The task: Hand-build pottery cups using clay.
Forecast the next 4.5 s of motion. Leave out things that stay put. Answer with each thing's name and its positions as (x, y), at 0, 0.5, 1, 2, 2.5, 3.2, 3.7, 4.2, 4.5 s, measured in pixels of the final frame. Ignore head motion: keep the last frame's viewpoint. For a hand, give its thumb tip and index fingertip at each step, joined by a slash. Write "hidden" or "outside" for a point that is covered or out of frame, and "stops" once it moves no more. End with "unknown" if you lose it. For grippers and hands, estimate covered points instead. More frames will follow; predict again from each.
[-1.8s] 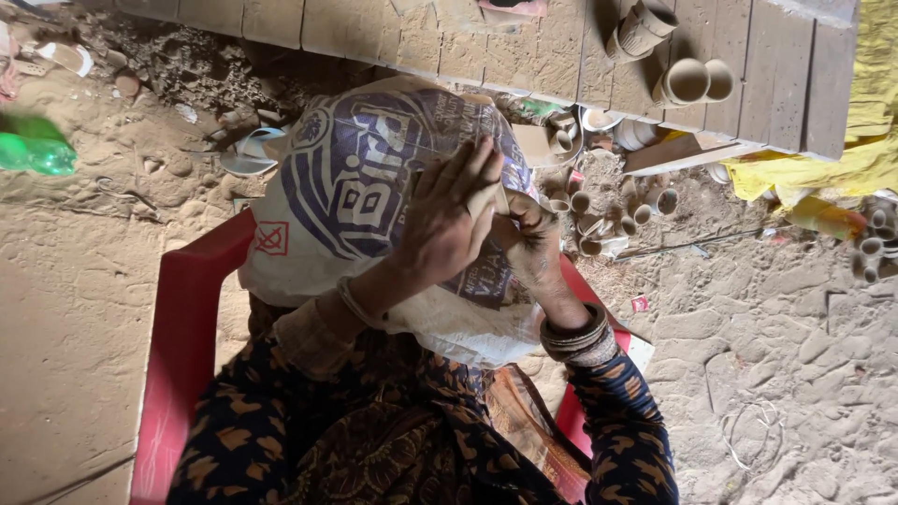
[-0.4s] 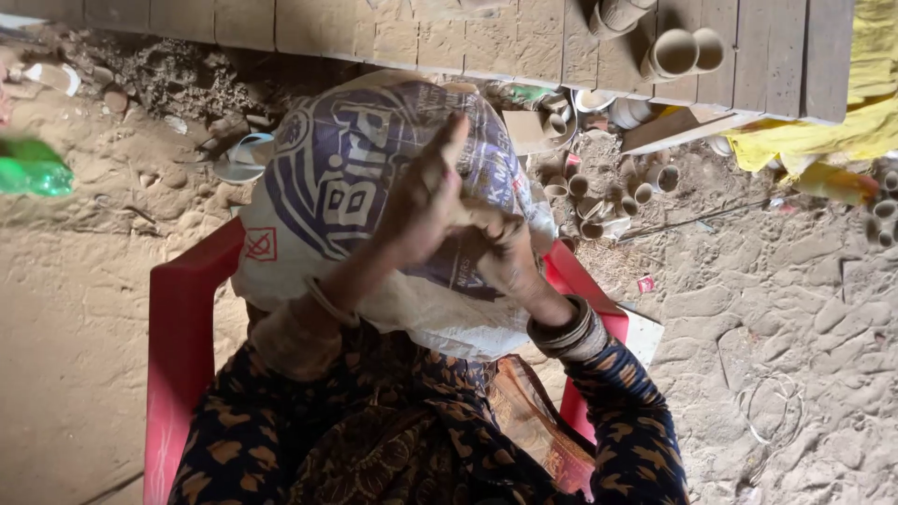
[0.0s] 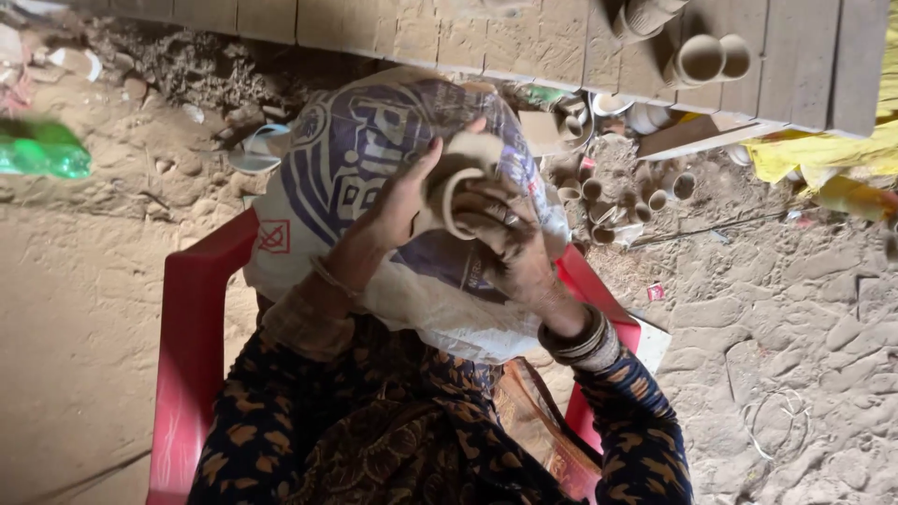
small clay cup: (464, 202) (470, 204) (474, 190) (498, 224) (464, 205) (510, 163) outside (734, 76) (734, 76)
piece of sandpaper: (463, 161) (472, 161) (455, 159) (486, 218) (481, 152) (364, 107) (345, 154) (330, 150) (329, 144)
left hand: (437, 143)/(479, 125) (460, 144)/(496, 131) (433, 149)/(475, 123) (494, 200)/(500, 183) (443, 148)/(482, 134) (359, 115)/(351, 103) (351, 163)/(362, 140) (333, 152)/(350, 135) (329, 147)/(346, 133)
right hand: (468, 238)/(455, 219) (478, 236)/(478, 215) (483, 219)/(481, 195) (496, 220)/(490, 211) (475, 229)/(515, 177) (488, 192)/(518, 163) (496, 27)/(506, 0) (712, 88)/(722, 85) (713, 87)/(736, 89)

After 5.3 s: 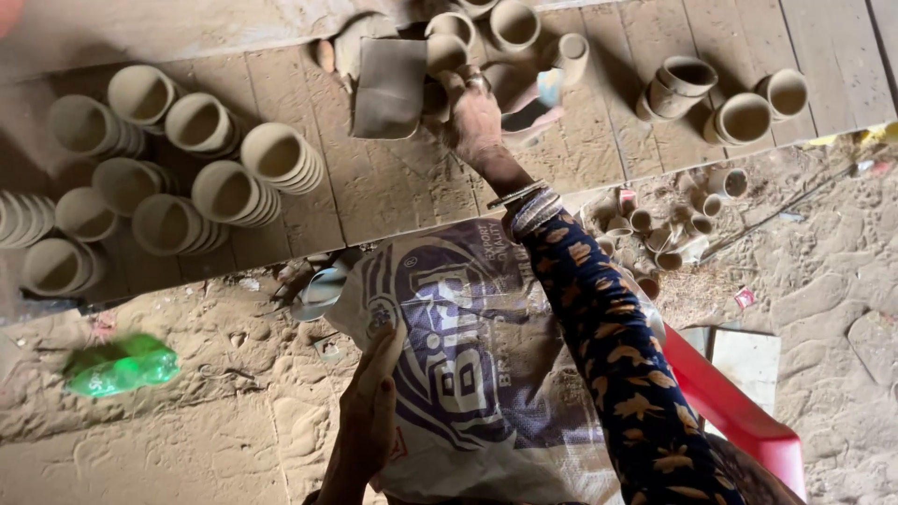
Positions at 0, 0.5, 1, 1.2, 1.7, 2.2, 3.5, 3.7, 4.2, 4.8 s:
small clay cup: (441, 102) (493, 131) (587, 285) (590, 305) (690, 338) (721, 331) (782, 335) (832, 419) (746, 426) (653, 378)
piece of sandpaper: (387, 353) (383, 361) (391, 360) (386, 367) (398, 348) (507, 329) (521, 356) (546, 373) (675, 405) (645, 385)
left hand: (382, 374)/(392, 334) (377, 384)/(389, 341) (383, 377)/(388, 337) (378, 376)/(382, 335) (386, 357)/(396, 317) (499, 340)/(499, 299) (515, 367)/(519, 332) (552, 394)/(554, 349) (684, 419)/(770, 451) (675, 396)/(678, 358)
right hand: (432, 122)/(447, 71) (474, 132)/(497, 102) (592, 199)/(527, 191) (597, 213)/(540, 208) (681, 241)/(618, 239) (706, 257)/(650, 248) (703, 249)/(664, 276) (730, 280)/(673, 319) (692, 356)/(668, 333) (598, 320)/(577, 309)

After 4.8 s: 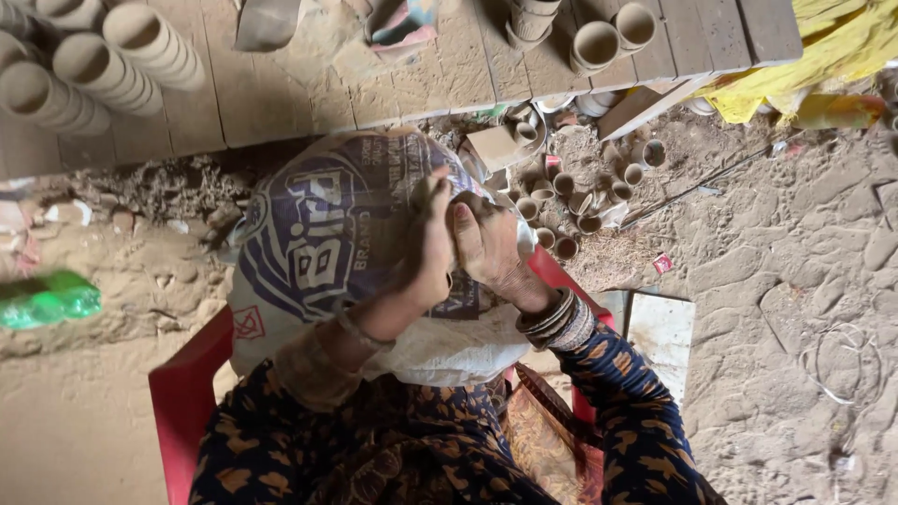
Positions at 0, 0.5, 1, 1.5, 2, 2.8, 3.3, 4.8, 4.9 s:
small clay cup: (467, 229) (461, 231) (455, 233) (449, 235) (453, 234) (459, 234) hidden (436, 269) (468, 228)
piece of sandpaper: (439, 217) (451, 272) (452, 245) (424, 224) (444, 256) (430, 219) (432, 242) (437, 218) (410, 229)
left hand: (467, 228)/(465, 192) (516, 215)/(511, 174) (471, 242)/(478, 216) (435, 208)/(443, 181) (494, 279)/(498, 259) (453, 212)/(462, 191) (466, 255)/(473, 232) (421, 189)/(444, 191) (405, 188)/(426, 189)
right hand: (460, 213)/(453, 213) (469, 222)/(485, 195) (457, 194)/(463, 178) (429, 231)/(432, 232) (366, 246)/(380, 239) (445, 235)/(457, 223) (449, 239)/(449, 227) (435, 254)/(431, 241) (476, 213)/(453, 210)

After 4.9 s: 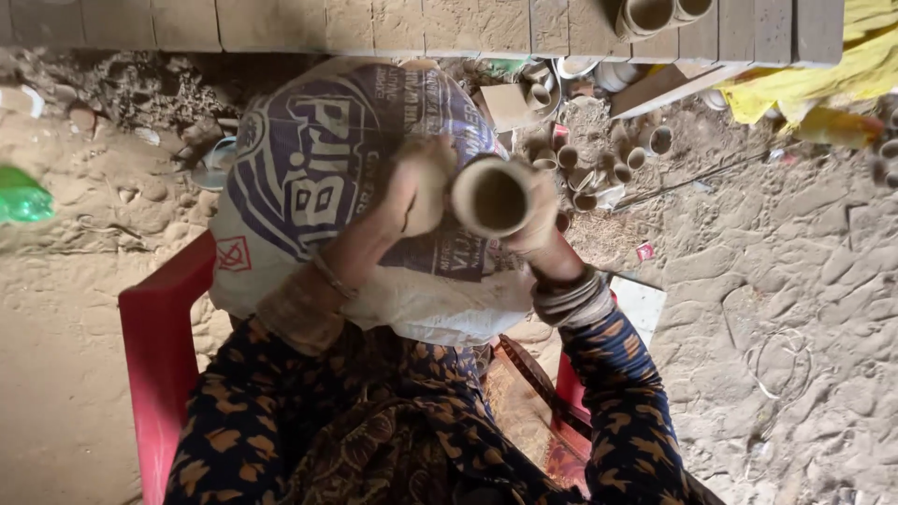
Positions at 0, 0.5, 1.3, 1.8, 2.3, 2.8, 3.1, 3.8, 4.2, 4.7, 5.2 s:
small clay cup: (492, 198) (511, 196) (509, 189) (518, 185) (509, 185) (506, 194) (494, 180) (509, 182) (504, 181) (513, 177) (532, 171)
piece of sandpaper: (427, 189) (442, 164) (498, 213) (496, 213) (498, 213) (478, 216) (472, 196) (476, 195) (483, 195) (487, 204) (392, 160)
left hand: (430, 144)/(449, 149) (500, 215)/(515, 200) (502, 198)/(508, 192) (505, 216)/(512, 209) (516, 217)/(523, 196) (487, 230)/(504, 216) (499, 207)/(502, 204) (494, 217)/(500, 207) (503, 208)/(511, 205) (502, 196)/(507, 196) (391, 168)/(399, 141)
right hand: (507, 184)/(478, 176) (526, 165)/(496, 164) (511, 174)/(502, 163) (509, 161)/(505, 148) (515, 179)/(510, 153) (506, 174)/(502, 160) (506, 170)/(501, 153) (519, 174)/(505, 152) (526, 163)/(502, 154) (499, 172)/(511, 143) (577, 142)/(499, 141)

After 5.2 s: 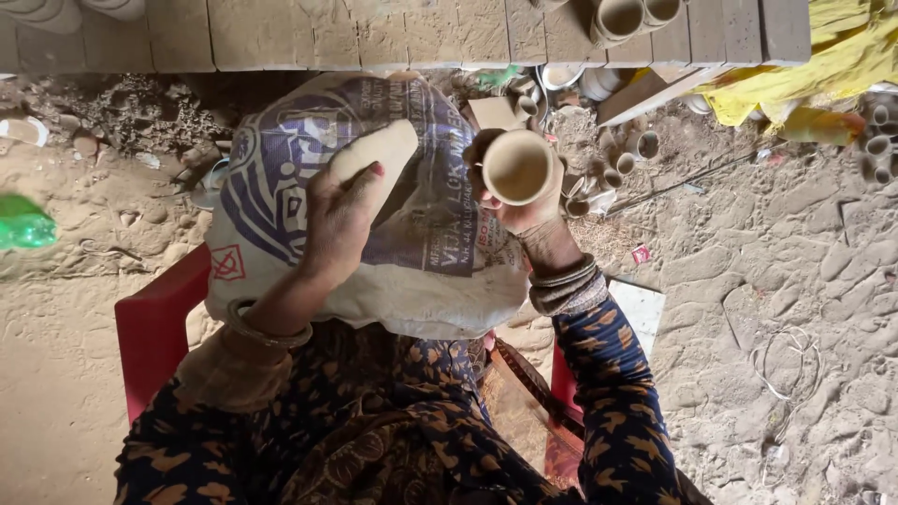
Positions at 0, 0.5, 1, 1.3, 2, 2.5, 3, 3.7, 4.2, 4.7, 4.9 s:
small clay cup: (516, 168) (494, 173) (488, 184) (478, 183) (499, 167) (481, 180) (471, 178) (499, 179) (536, 182) (515, 156) (496, 159)
piece of sandpaper: (377, 160) (401, 160) (449, 202) (414, 161) (437, 165) (404, 145) (403, 157) (400, 174) (435, 126) (501, 175) (486, 172)
left hand: (377, 168)/(384, 142) (424, 184)/(434, 160) (480, 212)/(492, 196) (469, 209)/(475, 202) (444, 192)/(454, 177) (467, 194)/(463, 186) (458, 197)/(450, 190) (411, 173)/(421, 167) (460, 155)/(481, 128) (515, 200)/(525, 193) (506, 172)/(512, 168)
right hand: (559, 138)/(483, 140) (532, 138)/(490, 139) (475, 172)/(487, 151) (484, 162)/(482, 153) (534, 160)/(497, 146) (499, 155)/(475, 160) (470, 155)/(477, 147) (487, 180)/(501, 150) (544, 182)/(508, 173) (530, 161)/(522, 133) (512, 150)/(494, 136)

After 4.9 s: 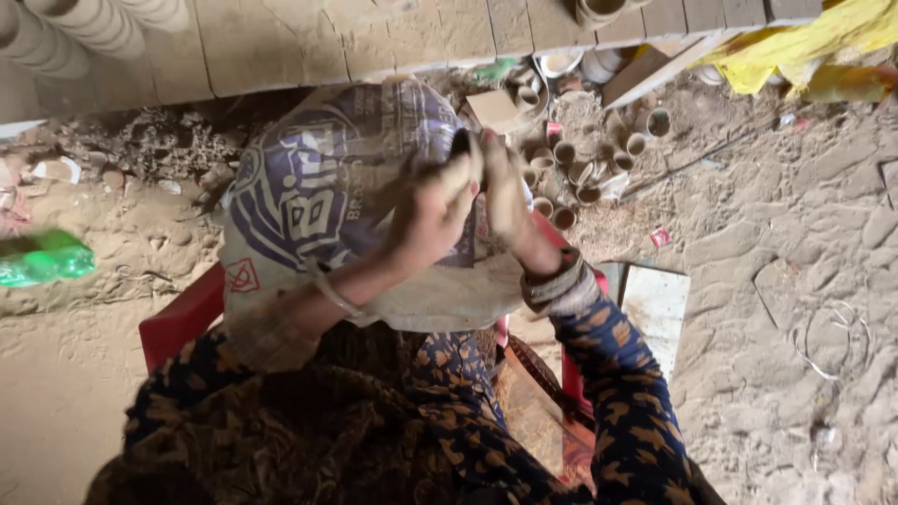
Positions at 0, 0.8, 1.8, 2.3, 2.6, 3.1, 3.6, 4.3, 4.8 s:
small clay cup: (471, 160) (483, 168) (484, 178) (480, 174) (504, 163) (518, 111) (433, 168) (455, 157) (509, 183)
piece of sandpaper: (452, 175) (469, 203) (471, 215) (410, 150) (480, 185) (334, 117) (409, 165) (409, 165) (368, 139)
left hand: (472, 173)/(478, 168) (482, 210)/(484, 177) (479, 195)/(484, 185) (463, 191)/(473, 175) (486, 210)/(494, 205) (337, 114)/(342, 83) (397, 138)/(421, 126) (383, 146)/(405, 123) (371, 164)/(372, 117)
right hand: (485, 149)/(467, 138) (474, 166)/(487, 144) (508, 156)/(482, 150) (480, 160)/(479, 149) (511, 145)/(500, 135) (502, 134)/(510, 106) (440, 182)/(455, 135) (452, 172)/(454, 136) (529, 138)/(480, 162)

